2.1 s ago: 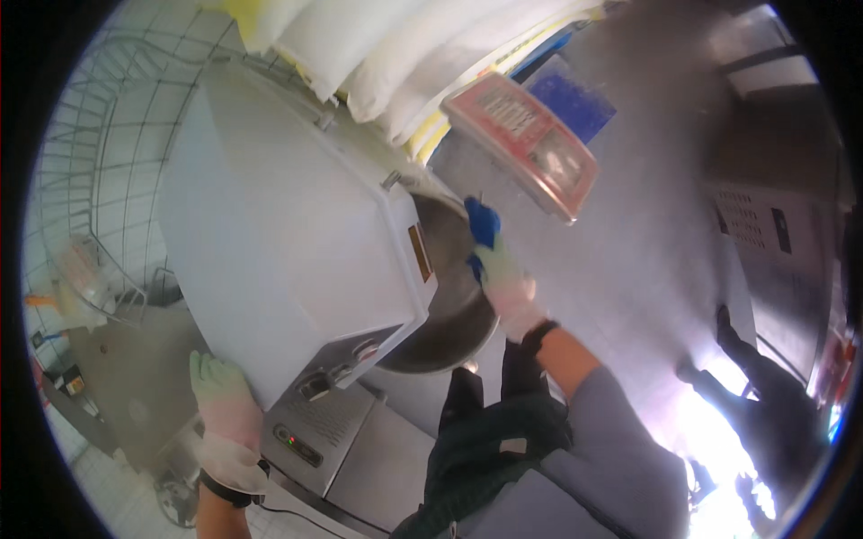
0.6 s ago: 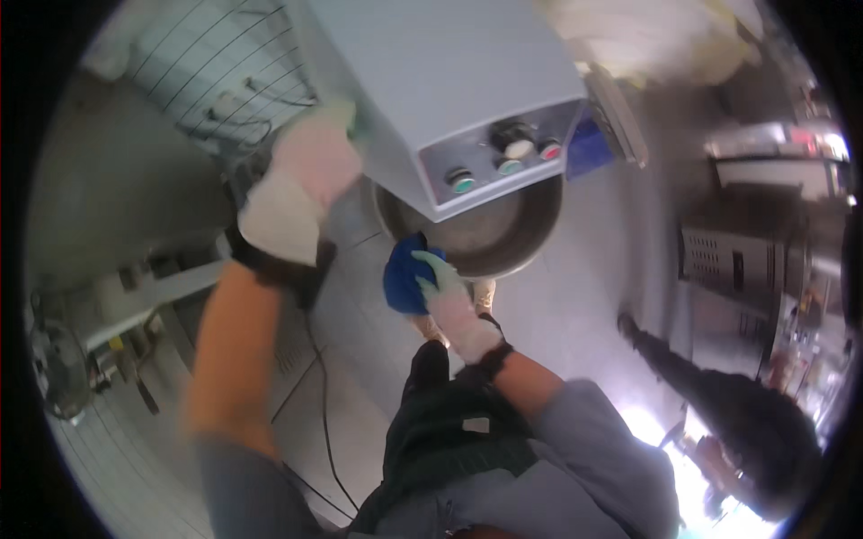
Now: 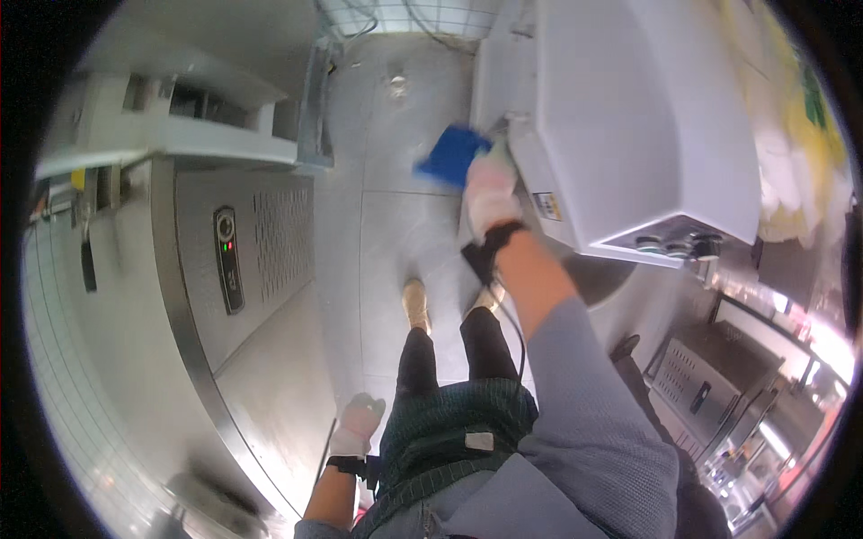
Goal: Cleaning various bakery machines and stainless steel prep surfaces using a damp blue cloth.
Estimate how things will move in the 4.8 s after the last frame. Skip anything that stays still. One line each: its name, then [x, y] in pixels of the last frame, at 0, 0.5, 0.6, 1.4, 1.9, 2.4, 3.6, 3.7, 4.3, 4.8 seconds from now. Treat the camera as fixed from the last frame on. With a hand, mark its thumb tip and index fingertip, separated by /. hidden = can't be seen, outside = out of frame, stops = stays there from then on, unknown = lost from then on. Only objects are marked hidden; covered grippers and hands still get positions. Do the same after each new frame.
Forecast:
blue cleaning cloth: [453, 156] [476, 304] [517, 308] [453, 264] [598, 320] [604, 325] [614, 252] [641, 240] [590, 233] [565, 275]
left hand: [385, 403]/[373, 402] [387, 394]/[380, 393] [388, 388]/[381, 390] [388, 396]/[377, 393] [421, 324]/[400, 323] [576, 301]/[573, 283] [593, 267]/[576, 258] [595, 274]/[581, 264] [585, 275]/[564, 270] [606, 269]/[583, 263]
right hand: [478, 160]/[484, 147] [507, 293]/[495, 279] [518, 308]/[509, 298] [485, 268]/[481, 253] [605, 337]/[622, 318] [616, 334]/[614, 325] [609, 261]/[607, 250] [632, 257]/[632, 243] [590, 242]/[581, 238] [556, 281]/[556, 273]

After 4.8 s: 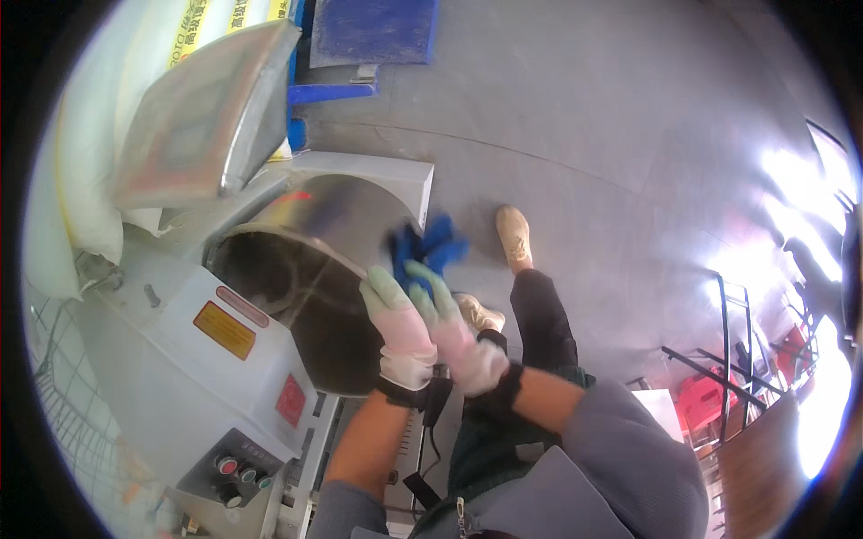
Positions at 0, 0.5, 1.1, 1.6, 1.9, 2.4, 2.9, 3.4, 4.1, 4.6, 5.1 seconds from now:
blue cleaning cloth: [423, 251] [435, 245] [451, 238] [403, 411] [461, 407] [398, 359] [375, 309] [305, 358] [433, 291] [497, 308] [497, 334]
left hand: [374, 269]/[387, 263] [380, 255]/[371, 246] [393, 416]/[394, 403] [425, 426]/[436, 396] [475, 402]/[469, 383] [409, 365]/[404, 352] [379, 318]/[380, 304] [306, 369]/[297, 348] [423, 302]/[424, 284] [472, 310]/[469, 290] [483, 363]/[467, 321]
right hand: [418, 292]/[414, 274] [426, 383]/[420, 371] [443, 273]/[440, 254] [426, 425]/[416, 410] [498, 444]/[485, 436] [422, 324]/[412, 314] [450, 283]/[434, 283] [466, 276]/[445, 275] [464, 289]/[435, 288] [422, 337]/[388, 308] [465, 322]/[462, 313]

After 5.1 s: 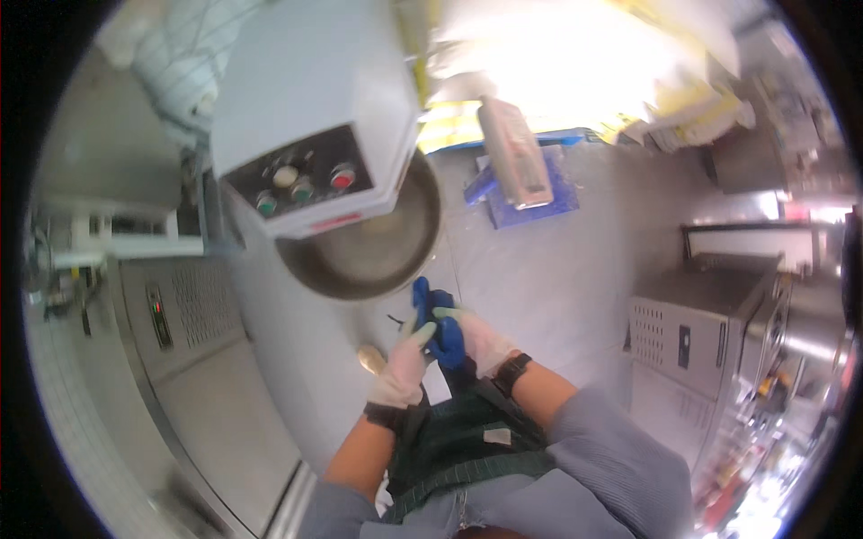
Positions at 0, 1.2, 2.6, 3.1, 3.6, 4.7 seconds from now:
blue cleaning cloth: [440, 327] [541, 157] [506, 166] [482, 227] [613, 279] [670, 408]
left hand: [433, 327]/[435, 309] [466, 191]/[464, 192] [471, 206]/[456, 206] [468, 186]/[458, 191] [521, 266]/[522, 241] [674, 414]/[665, 403]
right hand: [434, 308]/[426, 307] [512, 176]/[529, 147] [519, 152]/[503, 177] [481, 218]/[457, 235] [620, 267]/[601, 274] [656, 429]/[672, 419]

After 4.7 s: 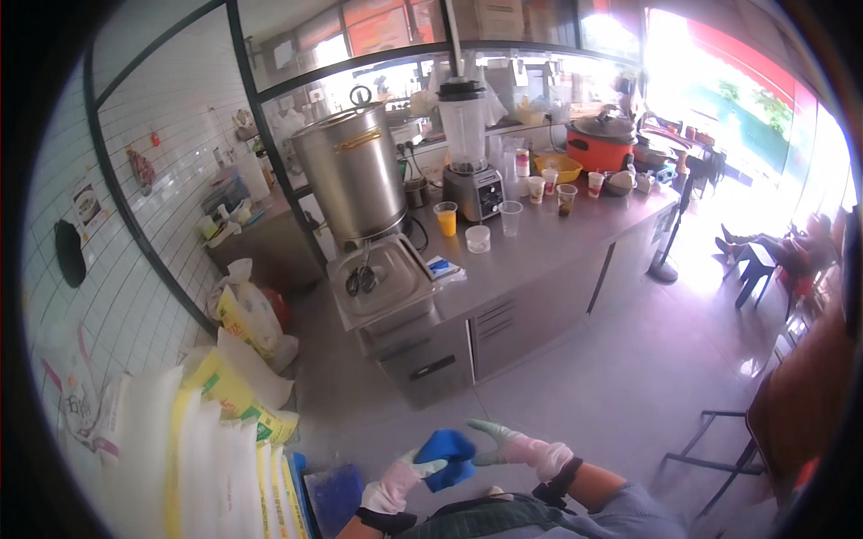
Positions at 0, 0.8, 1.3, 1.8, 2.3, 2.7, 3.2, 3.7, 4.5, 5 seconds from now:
blue cleaning cloth: [446, 457] [466, 427] [555, 486] outside hidden hidden hidden hidden hidden hidden
left hand: [445, 462]/[447, 454] [444, 415]/[446, 413] [535, 484]/[539, 482] outside [702, 530]/[701, 530] [725, 536]/[724, 533] unknown
right hand: [476, 456]/[475, 419] [492, 425]/[499, 422] [578, 504]/[591, 493] outside unknown

